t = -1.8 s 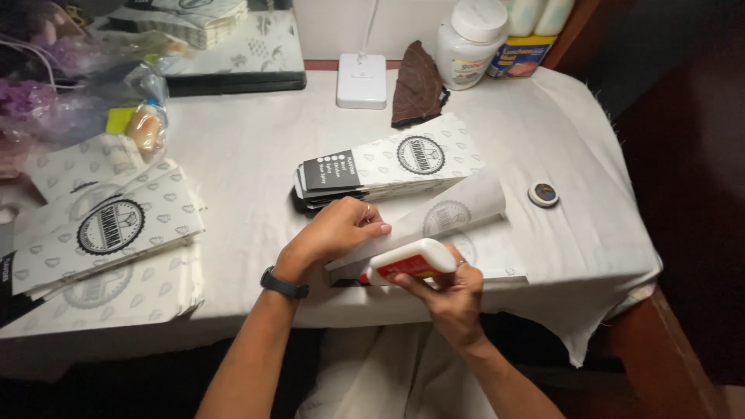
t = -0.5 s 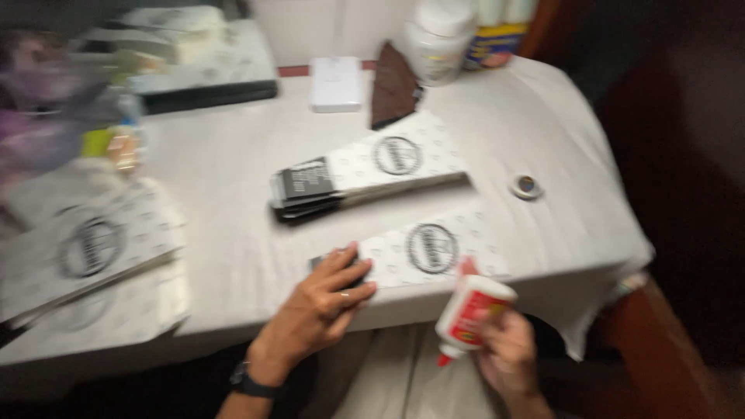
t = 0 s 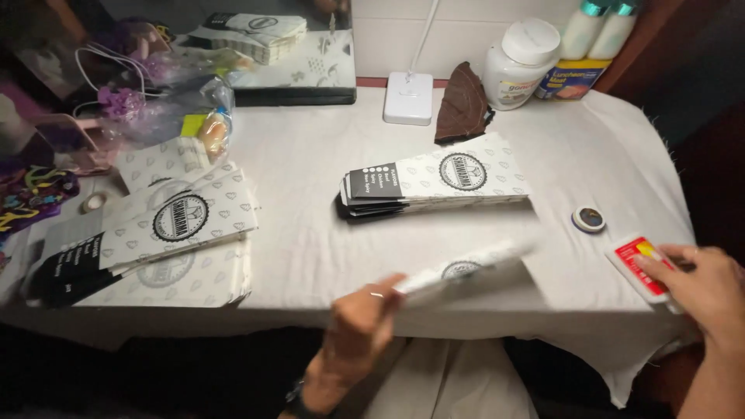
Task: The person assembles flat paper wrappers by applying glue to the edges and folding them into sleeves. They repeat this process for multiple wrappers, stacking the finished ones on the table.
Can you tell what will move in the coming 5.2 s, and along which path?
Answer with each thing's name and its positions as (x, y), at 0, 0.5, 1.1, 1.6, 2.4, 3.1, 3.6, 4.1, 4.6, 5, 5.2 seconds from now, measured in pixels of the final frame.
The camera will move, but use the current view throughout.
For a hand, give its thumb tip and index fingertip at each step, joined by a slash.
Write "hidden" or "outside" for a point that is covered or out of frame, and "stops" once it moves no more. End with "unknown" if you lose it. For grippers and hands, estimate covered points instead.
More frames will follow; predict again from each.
white glue bottle with red label: (644, 268) (656, 271) (656, 271) (656, 271) (656, 271) (656, 271) (661, 281) (638, 299) (653, 301) (545, 287) (500, 280)
stack of folded shawarma wrappers: (436, 180) (436, 180) (437, 177) (447, 181) (472, 180) stops
shawarma paper wrapper: (442, 277) (292, 218) stops
shawarma paper wrapper: hidden hidden hidden hidden (489, 188) (489, 266) (493, 267) (491, 271) (492, 268) (489, 263) (488, 256)
left hand: (397, 297)/(400, 276) (265, 245)/(264, 237) (369, 229)/(382, 141) (383, 226)/(385, 177) (470, 204)/(467, 203) (461, 292)/(465, 291) (485, 304)/(467, 288) (455, 270)/(445, 272) (450, 264)/(447, 266) (449, 257)/(442, 258) (448, 254)/(444, 256)
right hand: (639, 261)/(662, 251) (465, 193)/(460, 182) (489, 220)/(515, 132) (495, 172)/(517, 172) (542, 207)/(536, 206) (555, 301)/(551, 292) (663, 288)/(677, 275) (614, 307)/(626, 300) (630, 311)/(663, 296) (522, 300)/(552, 283) (482, 295)/(507, 280)

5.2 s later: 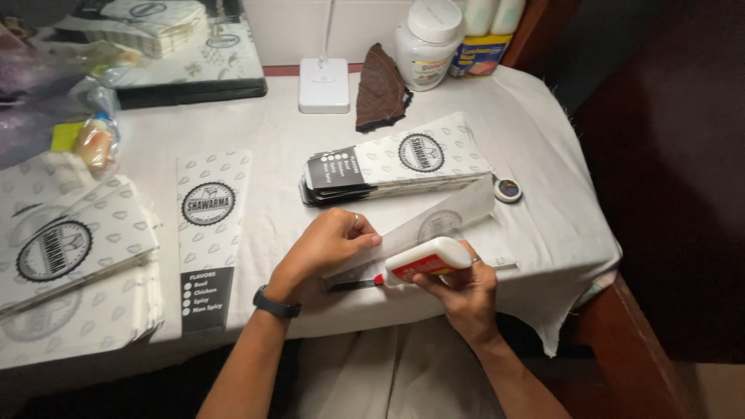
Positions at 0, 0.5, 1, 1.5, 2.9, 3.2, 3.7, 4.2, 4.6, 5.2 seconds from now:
white glue bottle with red label: (426, 261) (436, 258) (559, 229) (559, 229) (559, 229) (559, 229) (559, 229) (559, 229) (559, 229) (567, 238)
shawarma paper wrapper: (417, 237) (411, 238) (418, 246) (419, 246) (409, 248) (409, 248) (401, 286) (229, 233) stops
shawarma paper wrapper: hidden hidden hidden hidden hidden hidden (392, 160) (402, 165) (414, 239) (418, 245)
left hand: (376, 241)/(373, 243) (379, 268)/(380, 259) (392, 281)/(391, 278) (392, 282)/(392, 276) (394, 310)/(319, 251) (373, 312)/(323, 252) (371, 309)/(384, 282) (199, 254)/(172, 234) (311, 273)/(312, 264) (358, 271)/(373, 267)
right hand: (414, 277)/(435, 259) (450, 273)/(469, 255) (522, 245)/(515, 237) (485, 265)/(483, 260) (504, 235)/(483, 206) (447, 179)/(452, 178) (439, 181)/(411, 176) (439, 204)/(433, 180) (437, 259)/(436, 246) (563, 233)/(567, 221)

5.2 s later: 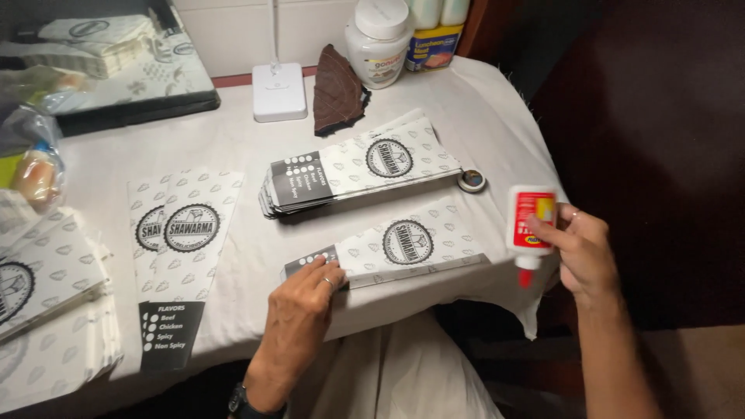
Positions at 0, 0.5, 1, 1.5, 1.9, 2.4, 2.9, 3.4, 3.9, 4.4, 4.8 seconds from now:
white glue bottle with red label: (532, 226) (493, 249) (501, 249) (352, 270) (480, 221) (520, 223) (520, 223) (520, 223) (520, 223) (520, 223) (512, 213)
shawarma paper wrapper: (384, 249) (389, 248) (388, 246) (387, 239) (381, 251) (384, 250) (385, 248) (380, 250) (375, 251) (305, 257) (199, 243)
shawarma paper wrapper: hidden hidden hidden hidden hidden hidden hidden hidden (363, 162) (404, 204) (395, 249)
left hand: (327, 282)/(341, 276) (325, 254)/(324, 258) (327, 250)/(327, 255) (327, 243)/(327, 249) (340, 286)/(338, 269) (345, 289)/(345, 283) (353, 292)/(356, 275) (413, 270)/(400, 234) (397, 321)/(321, 245) (251, 302)/(251, 276) (173, 264)/(151, 246)
right hand: (529, 221)/(533, 208) (485, 262)/(511, 237) (493, 262)/(520, 240) (343, 287)/(357, 261) (485, 217)/(508, 204) (447, 272)/(438, 262) (377, 278)/(358, 253) (407, 248)/(395, 212) (414, 191)/(409, 170) (446, 222)/(411, 209) (493, 227)/(506, 206)

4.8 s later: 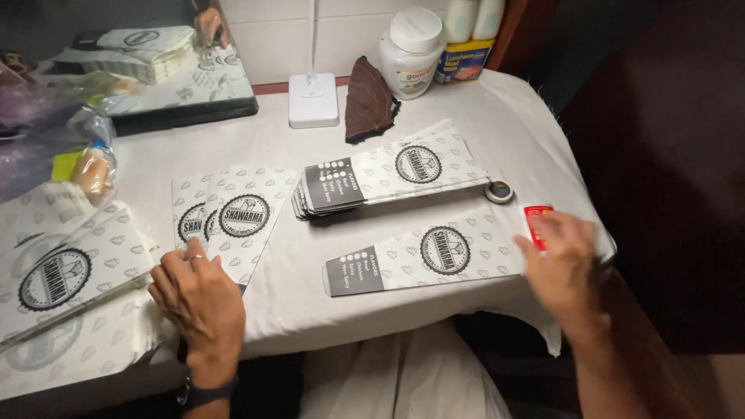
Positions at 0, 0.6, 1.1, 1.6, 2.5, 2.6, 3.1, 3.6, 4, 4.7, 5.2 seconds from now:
white glue bottle with red label: (539, 226) (586, 255) (538, 264) (521, 265) (545, 226) (547, 226) stops
shawarma paper wrapper: (419, 256) (421, 254) (425, 253) (425, 251) (420, 255) (422, 254) (418, 256) (417, 257) (357, 283) (242, 247) (242, 247)
shawarma paper wrapper: hidden hidden hidden hidden hidden hidden hidden hidden (389, 172) (393, 179) (403, 222)
left hand: (211, 260)/(193, 241) (376, 271)/(376, 284) (376, 259)/(371, 261) (376, 249)/(370, 254) (391, 286)/(391, 272) (398, 292)/(400, 273) (384, 319)/(372, 272) (425, 296)/(428, 267) (320, 302)/(318, 270) (288, 238)/(281, 224) (341, 263)/(336, 252)
right hand: (519, 239)/(533, 219) (576, 265)/(595, 259) (516, 277)/(560, 255) (498, 280)/(538, 260) (546, 212)/(557, 204) (541, 216)/(553, 210) (450, 308)/(454, 265) (453, 240)/(467, 207) (442, 181)/(424, 192) (409, 209)/(409, 182) (434, 238)/(428, 233)

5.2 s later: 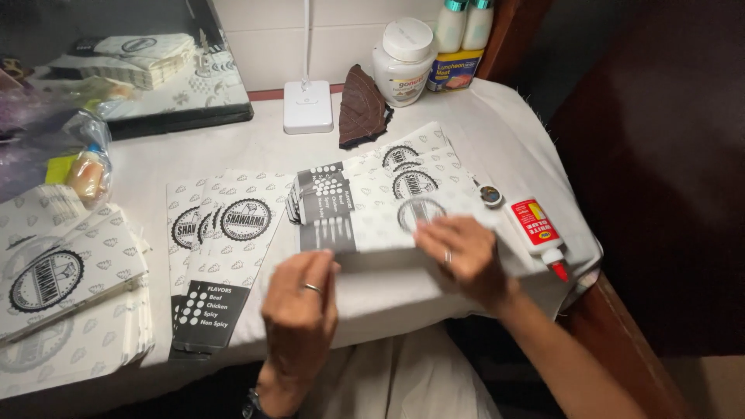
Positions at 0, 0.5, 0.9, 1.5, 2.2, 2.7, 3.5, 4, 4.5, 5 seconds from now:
white glue bottle with red label: (537, 229) (537, 227) (566, 244) (552, 259) (405, 275) (485, 234) (530, 222) stops
shawarma paper wrapper: (393, 223) (405, 259) (405, 261) (410, 260) (409, 245) (403, 260) stops
left hand: (332, 264)/(327, 253) (384, 288)/(384, 276) (374, 280)/(372, 278) (366, 260)/(363, 261) (368, 250)/(364, 253) (370, 295)/(371, 274) (379, 295)/(380, 288) (378, 296)/(379, 287) (345, 308)/(340, 313) (336, 299)/(351, 290)
right hand: (424, 240)/(418, 235) (525, 238)/(556, 209) (559, 252)/(575, 246) (539, 267)/(569, 256) (382, 293)/(406, 268) (486, 228)/(506, 216) (457, 282)/(452, 277) (415, 280)/(409, 273) (434, 275)/(435, 224) (435, 274)/(435, 223)

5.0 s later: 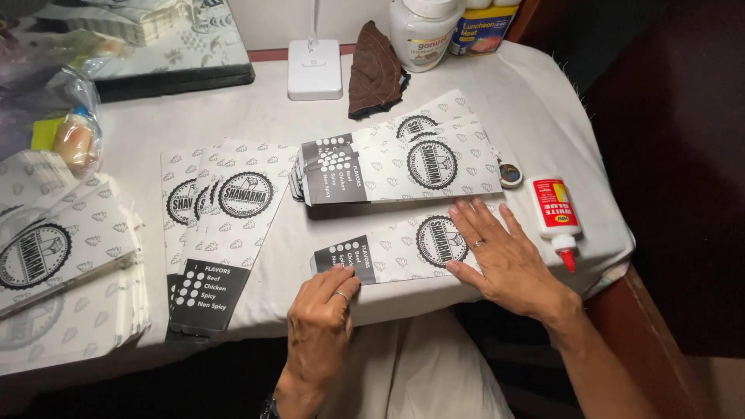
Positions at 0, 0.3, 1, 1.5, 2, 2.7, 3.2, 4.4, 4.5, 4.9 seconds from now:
white glue bottle with red label: (556, 212) (556, 212) (556, 212) (556, 212) (556, 212) (556, 212) (556, 212) (586, 241) (578, 246) (567, 251)
shawarma paper wrapper: (411, 247) (411, 247) (411, 249) (412, 251) (413, 253) (418, 253) (390, 276) (218, 225) stops
shawarma paper wrapper: (403, 169) (403, 169) (403, 169) (404, 168) (445, 169) (454, 158) (440, 203) (429, 250) (431, 244) (428, 234)
left hand: (340, 288)/(357, 280) (350, 281)/(353, 280) (358, 275)/(333, 243) (426, 312)/(414, 244) (425, 296)/(405, 244) (412, 290)/(414, 255) (332, 313)/(359, 281) (377, 260)/(374, 263) (374, 251)/(370, 253) (369, 242)/(364, 251)
right hand: (448, 265)/(450, 209) (449, 267)/(450, 209) (451, 268)/(460, 207) (436, 216)/(432, 176) (512, 194)/(484, 177) (521, 182)/(509, 177) (522, 233)/(491, 212) (593, 248)/(609, 236) (577, 257)/(603, 246) (556, 262)/(592, 242)

